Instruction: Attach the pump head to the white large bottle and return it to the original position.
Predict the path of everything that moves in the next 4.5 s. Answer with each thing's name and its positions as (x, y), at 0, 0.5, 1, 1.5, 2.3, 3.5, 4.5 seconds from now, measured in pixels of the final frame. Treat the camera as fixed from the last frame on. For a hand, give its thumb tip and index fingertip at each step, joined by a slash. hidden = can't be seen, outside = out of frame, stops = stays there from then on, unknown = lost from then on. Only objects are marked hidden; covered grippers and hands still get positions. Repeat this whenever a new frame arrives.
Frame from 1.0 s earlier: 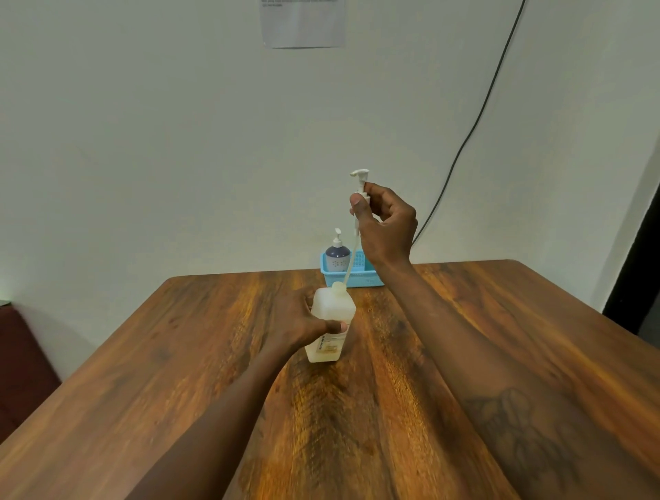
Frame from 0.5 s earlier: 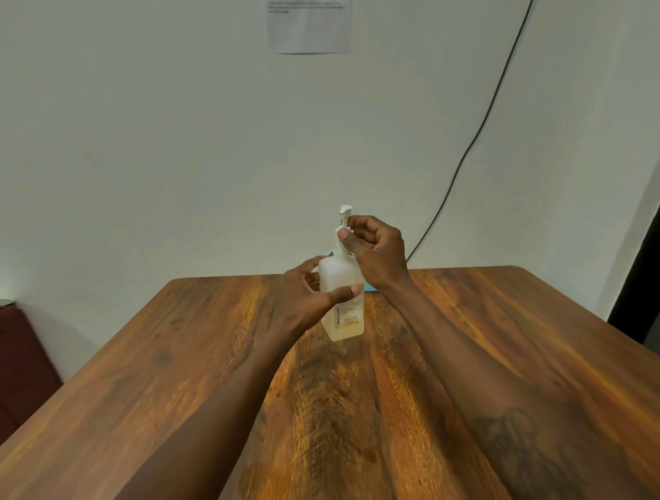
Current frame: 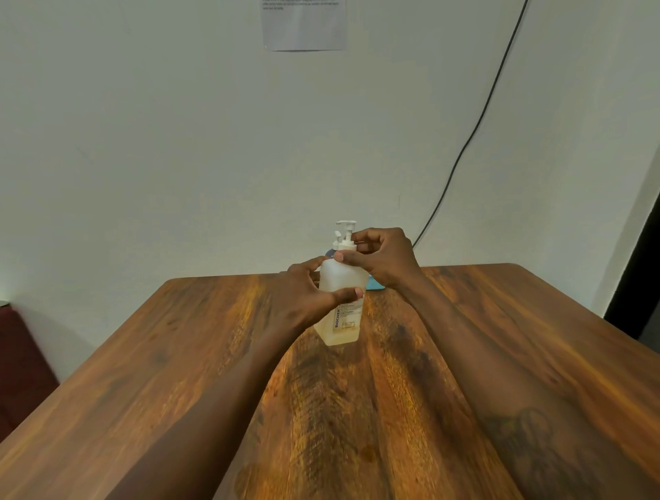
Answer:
large translucent white bottle: (341, 302) (351, 296) (357, 302) (354, 295) (359, 295) (375, 293) (437, 246)
white pump head with tube: (345, 239) (359, 232) (358, 236) (353, 231) (359, 231) (369, 226) (442, 209)
left hand: (361, 286)/(335, 258) (370, 279)/(345, 256) (372, 284)/(347, 260) (374, 276)/(345, 253) (378, 278)/(348, 253) (376, 262)/(367, 255) (446, 239)/(434, 221)
right hand: (338, 254)/(351, 243) (346, 237)/(354, 231) (345, 251)/(360, 242) (354, 240)/(356, 226) (360, 243)/(357, 231) (362, 236)/(371, 204) (429, 215)/(443, 209)

